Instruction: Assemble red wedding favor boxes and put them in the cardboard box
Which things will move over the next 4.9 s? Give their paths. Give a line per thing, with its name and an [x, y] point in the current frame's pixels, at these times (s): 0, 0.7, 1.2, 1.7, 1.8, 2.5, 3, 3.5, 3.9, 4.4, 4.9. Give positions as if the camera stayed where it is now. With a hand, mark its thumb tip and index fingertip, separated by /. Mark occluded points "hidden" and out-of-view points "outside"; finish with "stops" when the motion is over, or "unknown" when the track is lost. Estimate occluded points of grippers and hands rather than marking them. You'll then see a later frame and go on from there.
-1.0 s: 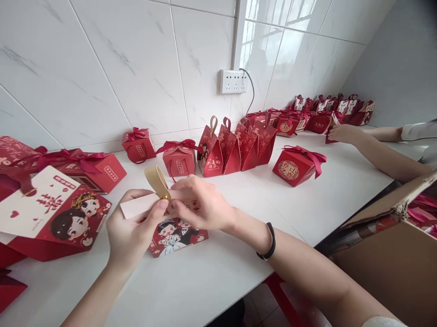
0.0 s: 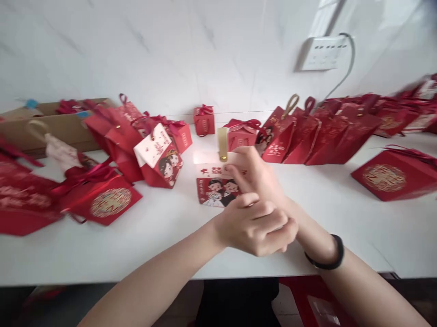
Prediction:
bride-and-groom favor box with gold loop handle: [218, 182] [224, 182] [217, 185] [210, 187] [226, 184] [212, 166] [233, 161] [229, 167] [229, 157] [235, 159] [232, 159]
left hand: [287, 231]/[290, 223] [283, 220]/[290, 226] [284, 219]/[286, 225] [245, 185]/[252, 175] [221, 162]/[212, 140] [202, 145]/[207, 145] [224, 156]/[222, 156] [224, 162]/[213, 146] [213, 152]/[210, 155] [221, 160]/[214, 168] [222, 168]/[216, 171]

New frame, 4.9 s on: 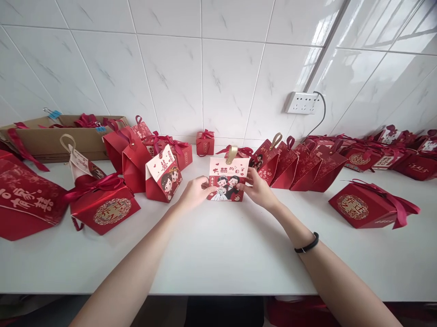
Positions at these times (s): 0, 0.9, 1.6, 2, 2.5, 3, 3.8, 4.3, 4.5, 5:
bride-and-groom favor box with gold loop handle: [227, 180] [227, 181] [227, 181] [228, 181] [228, 182] [231, 180] [240, 173] [227, 166] stops
red windowed favor box with white flap and red loop handle: hidden [138, 167] [138, 167] [138, 167] [129, 159] [121, 149] [211, 185] [225, 197] [224, 204] [224, 206]
left hand: [218, 187]/[212, 189] [215, 184]/[214, 179] [153, 176]/[158, 179] [203, 172]/[201, 172] [132, 160]/[102, 154] [116, 150]/[106, 145] [186, 158]/[181, 154] [217, 181]/[213, 177] [218, 181]/[218, 173] [227, 179]/[221, 185]
right hand: [237, 184]/[239, 172] [237, 185]/[239, 172] [238, 185]/[238, 174] [238, 185]/[238, 172] [237, 185]/[238, 173] [238, 183]/[243, 174] [236, 181]/[242, 168] [239, 182]/[243, 169] [232, 186]/[235, 179] [230, 187]/[236, 184]

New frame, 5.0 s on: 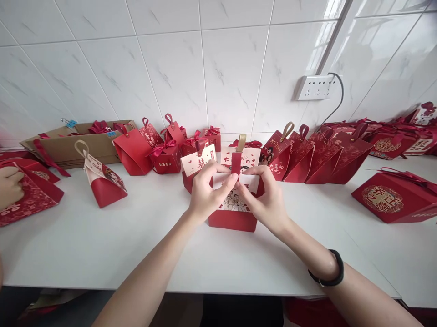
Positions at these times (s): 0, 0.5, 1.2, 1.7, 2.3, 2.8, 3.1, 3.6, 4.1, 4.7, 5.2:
red windowed favor box with white flap and red loop handle: [234, 203] [236, 203] [236, 205] [236, 206] [236, 206] [235, 206] [234, 207] [244, 214] [236, 202] [245, 207] [249, 211]
left hand: [235, 174]/[230, 181] [232, 177]/[232, 178] [235, 179]/[236, 179] [235, 180]/[229, 177] [234, 182]/[236, 182] [236, 184]/[237, 186] [232, 184]/[226, 175] [249, 194]/[240, 162] [238, 184]/[232, 180] [248, 193]/[242, 188] [251, 200]/[247, 190]
right hand: [239, 182]/[245, 179] [242, 177]/[246, 180] [243, 177]/[244, 180] [242, 169]/[246, 184] [242, 170]/[243, 181] [241, 172]/[245, 183] [243, 178]/[242, 182] [244, 181]/[245, 189] [245, 179]/[244, 181] [257, 170]/[258, 176] [272, 180]/[262, 166]

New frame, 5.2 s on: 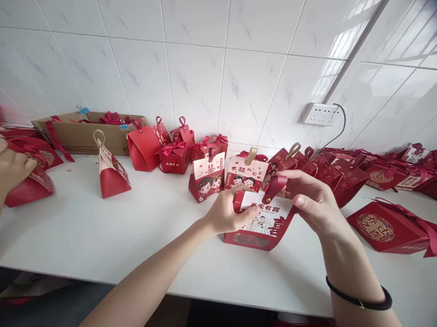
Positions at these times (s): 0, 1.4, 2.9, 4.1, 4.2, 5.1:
red windowed favor box with white flap and red loop handle: [261, 221] [262, 213] [267, 217] [289, 258] [284, 249] [259, 215]
left hand: [261, 210]/[257, 201] [252, 204]/[252, 193] [258, 208]/[258, 196] [278, 239]/[281, 235] [275, 228]/[272, 226] [258, 195]/[254, 193]
right hand: [287, 195]/[276, 180] [275, 191]/[271, 188] [276, 192]/[276, 199] [290, 202]/[283, 195] [283, 188]/[274, 184] [273, 191]/[267, 193]

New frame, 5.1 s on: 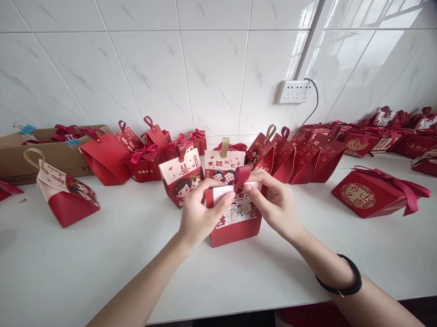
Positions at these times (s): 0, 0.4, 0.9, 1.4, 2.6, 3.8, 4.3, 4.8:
left hand: [231, 192]/[227, 191] [232, 190]/[227, 192] [232, 187]/[231, 186] [231, 186]/[230, 186] [233, 188]/[231, 188] [230, 195]/[225, 206] stops
right hand: [244, 185]/[239, 189] [246, 184]/[240, 189] [245, 185]/[242, 190] [246, 185]/[244, 191] [245, 186]/[242, 191] [245, 189]/[249, 192] stops

